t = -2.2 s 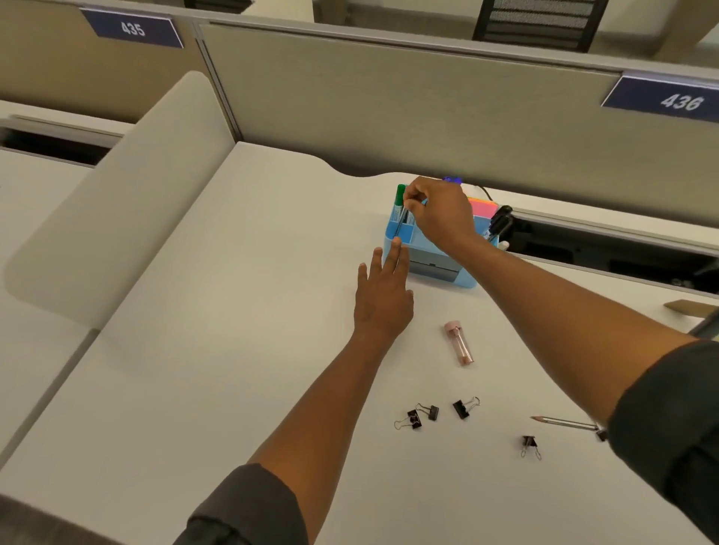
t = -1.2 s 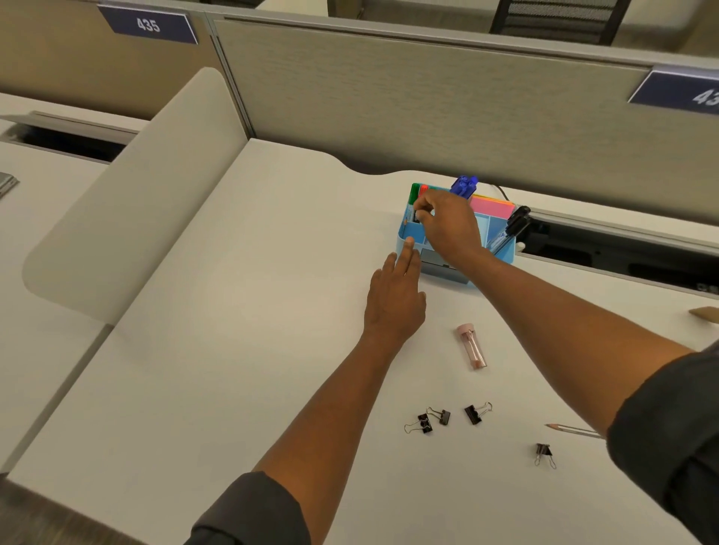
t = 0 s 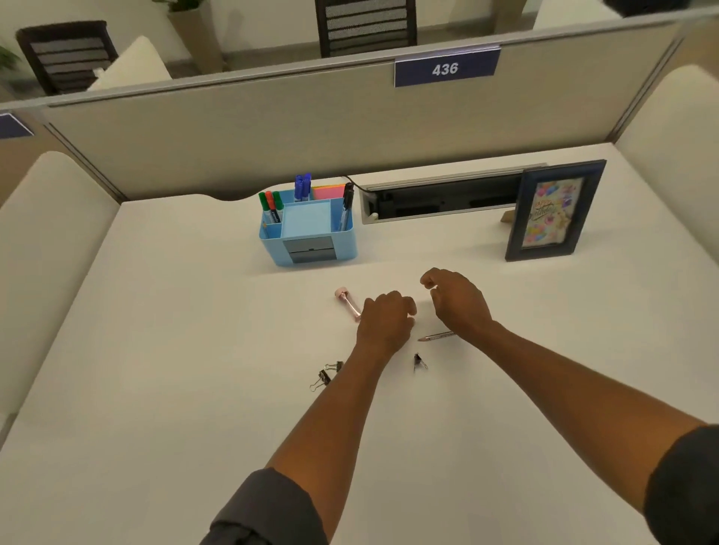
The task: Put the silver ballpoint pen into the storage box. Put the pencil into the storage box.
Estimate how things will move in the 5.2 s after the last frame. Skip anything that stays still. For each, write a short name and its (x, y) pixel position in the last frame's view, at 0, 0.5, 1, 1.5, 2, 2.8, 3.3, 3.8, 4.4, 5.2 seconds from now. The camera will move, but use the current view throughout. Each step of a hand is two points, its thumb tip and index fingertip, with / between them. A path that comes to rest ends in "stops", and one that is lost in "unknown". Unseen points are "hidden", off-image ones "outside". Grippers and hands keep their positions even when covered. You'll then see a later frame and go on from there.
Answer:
silver-grey pencil: (437, 336) (437, 336) (401, 289) (340, 280) (290, 237) (267, 223) stops
clear tube with pink cap (correction tape): (348, 303) (348, 303) (348, 303) (348, 303) (348, 303) (348, 303) (348, 303) (348, 303) (344, 298) (304, 255)
left hand: (409, 316)/(411, 312) (420, 326)/(421, 324) (396, 286)/(396, 282) (331, 255)/(333, 258) (287, 247)/(277, 231) (274, 267)/(263, 233) (277, 272)/(264, 234) (310, 278)/(308, 278) (353, 300)/(336, 311) (301, 268)/(287, 261)
right hand: (438, 293)/(425, 285) (463, 305)/(454, 302) (413, 296)/(408, 304) (334, 254)/(334, 255) (290, 221)/(291, 220) (266, 215)/(268, 216) (272, 219)/(275, 220) (301, 234)/(301, 234) (361, 282)/(354, 281) (302, 239)/(307, 231)

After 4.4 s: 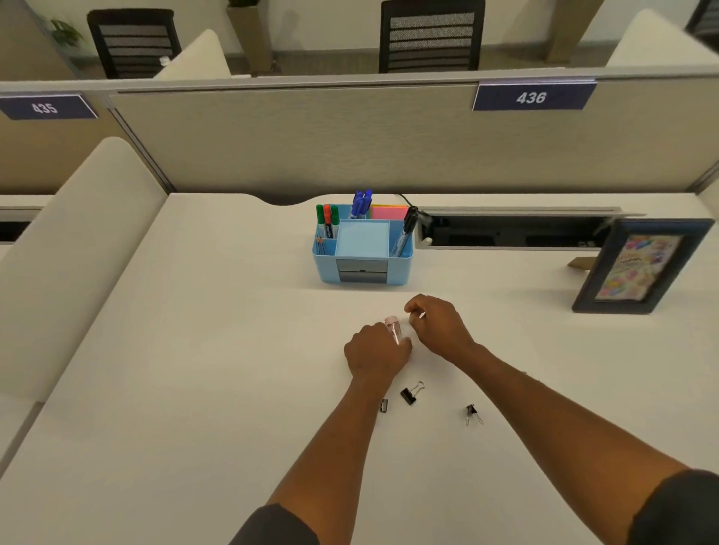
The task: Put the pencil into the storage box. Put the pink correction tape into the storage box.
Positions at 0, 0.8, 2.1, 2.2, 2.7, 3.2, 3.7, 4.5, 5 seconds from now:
clear tube with pink cap (correction tape): (394, 329) (362, 280) (325, 244) (325, 246) (327, 247) stops
small translucent drawer: (363, 276) (363, 276) (363, 276) (363, 276) (363, 276) (363, 276) (363, 276) (362, 277) (361, 298)
left hand: (406, 334)/(385, 342) (357, 294)/(343, 283) (320, 297)/(315, 255) (321, 298)/(315, 255) (322, 299)/(315, 256) (326, 296)/(320, 260) (354, 312)/(355, 276) (354, 307)/(356, 277) (349, 327)/(355, 301)
right hand: (415, 314)/(407, 312) (365, 264)/(369, 255) (325, 249)/(327, 237) (325, 248)/(326, 236) (324, 248)/(329, 230) (341, 253)/(340, 241) (388, 267)/(358, 246) (393, 265)/(356, 247) (394, 263)/(357, 246)

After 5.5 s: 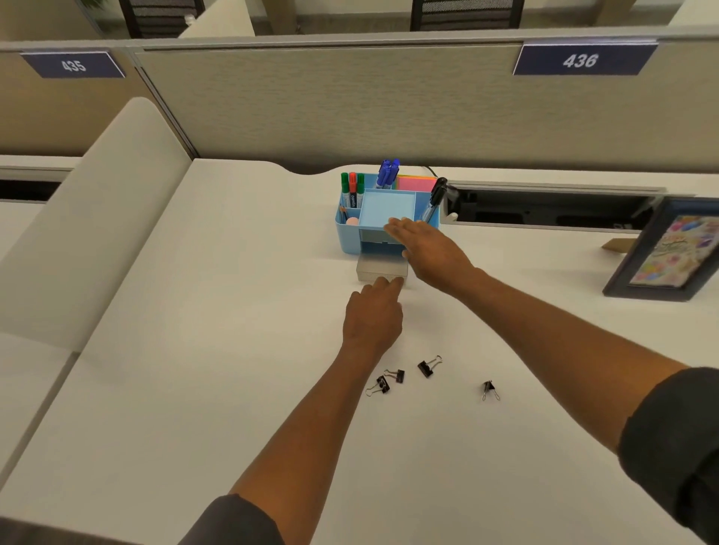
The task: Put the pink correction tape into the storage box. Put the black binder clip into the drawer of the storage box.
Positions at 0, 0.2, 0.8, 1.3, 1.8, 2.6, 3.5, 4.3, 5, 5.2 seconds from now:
black binder clip: (427, 367) (427, 367) (427, 363) (414, 324) (395, 254) (388, 266) stops
black binder clip: (382, 385) (382, 385) (382, 385) (382, 385) (382, 385) (382, 385) (382, 383) (380, 327) (384, 255) (381, 265)
left hand: (395, 303)/(399, 278) (420, 334)/(421, 315) (426, 371)/(417, 368) (412, 328)/(411, 319) (377, 310)/(370, 269) (373, 304)/(369, 270) (374, 387)/(386, 377) (371, 328)/(374, 330) (376, 313)/(367, 270) (377, 313)/(366, 271)
right hand: (407, 256)/(391, 226) (428, 285)/(417, 265) (449, 362)/(438, 343) (428, 317)/(420, 315) (401, 255)/(406, 257) (395, 265)/(395, 262) (412, 376)/(404, 373) (387, 344)/(387, 332) (393, 263)/(389, 258) (392, 271)/(383, 260)

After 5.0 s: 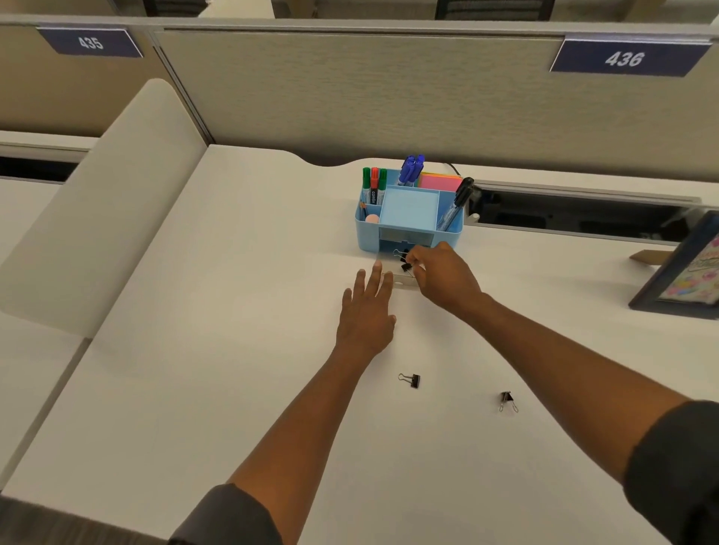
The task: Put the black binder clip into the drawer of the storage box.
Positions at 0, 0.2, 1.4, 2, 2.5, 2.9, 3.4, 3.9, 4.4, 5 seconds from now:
black binder clip: (403, 255) (400, 265) stops
black binder clip: (413, 381) (413, 381) (413, 381) (418, 380) (426, 300) (416, 260) (412, 261) (408, 262) hidden hidden
left hand: (393, 314)/(386, 271) (394, 314)/(385, 271) (402, 384)/(406, 367) (401, 381)/(405, 379) (396, 328)/(391, 290) (390, 313)/(386, 269) (394, 308)/(381, 269) (392, 306)/(381, 267) (452, 348)/(450, 329) (491, 414)/(513, 394)
right hand: (414, 265)/(410, 259) (411, 272)/(403, 260) (445, 369)/(433, 354) (430, 384)/(423, 372) (427, 303)/(427, 298) (416, 257)/(419, 257) (396, 263)/(402, 263) (408, 265)/(410, 257) (473, 307)/(463, 301) (531, 394)/(517, 384)

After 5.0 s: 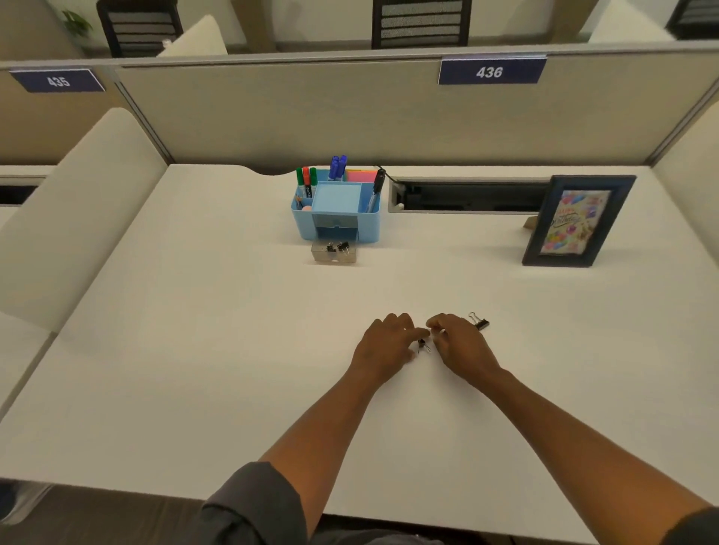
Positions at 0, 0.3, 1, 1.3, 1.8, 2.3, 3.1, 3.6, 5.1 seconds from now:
black binder clip: (421, 343) (420, 347) (395, 323) (372, 291) (351, 236) (343, 242) hidden hidden hidden
black binder clip: (481, 324) (481, 324) (481, 324) (481, 324) hidden hidden hidden hidden (462, 323)
left hand: (406, 353)/(423, 335) (408, 349)/(419, 346) (389, 321)/(391, 318) (367, 291)/(368, 288) (336, 279)/(329, 245) (325, 283)/(326, 247) (331, 281)/(331, 245) (420, 308)/(430, 298) (447, 325)/(453, 324)
right hand: (439, 335)/(429, 329) (437, 340)/(429, 335) (399, 330)/(400, 318) (375, 300)/(376, 287) (349, 239)/(357, 230) (341, 243)/(353, 237) (364, 258)/(365, 253) (446, 298)/(444, 288) (475, 330)/(470, 318)

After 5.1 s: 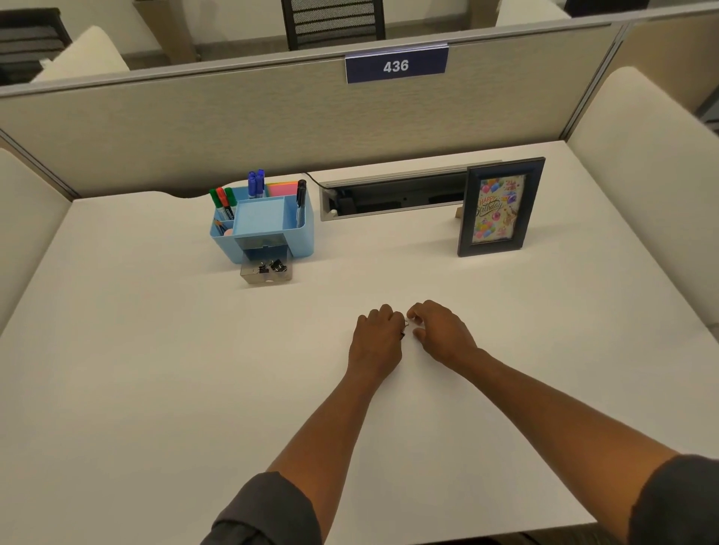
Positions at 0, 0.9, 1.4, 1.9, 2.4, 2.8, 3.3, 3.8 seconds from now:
small translucent drawer: (266, 272) (266, 272) (266, 272) (266, 272) (266, 272) (262, 270) (265, 266) (265, 252)
black binder clip: (404, 328) (346, 327) (282, 271) (270, 266) (271, 267) hidden hidden hidden
left hand: (389, 333)/(396, 330) (336, 337)/(340, 323) (263, 312)/(255, 271) (261, 309)/(253, 270) (262, 308)/(253, 269) (263, 309)/(261, 278) (267, 303)/(264, 271) (273, 289)/(269, 252)
right hand: (419, 332)/(412, 320) (353, 330)/(347, 328) (295, 267)/(296, 265) (279, 256)/(278, 257) (281, 244)/(283, 238) (276, 248)/(267, 226) (283, 244)/(272, 224) (294, 252)/(275, 225)

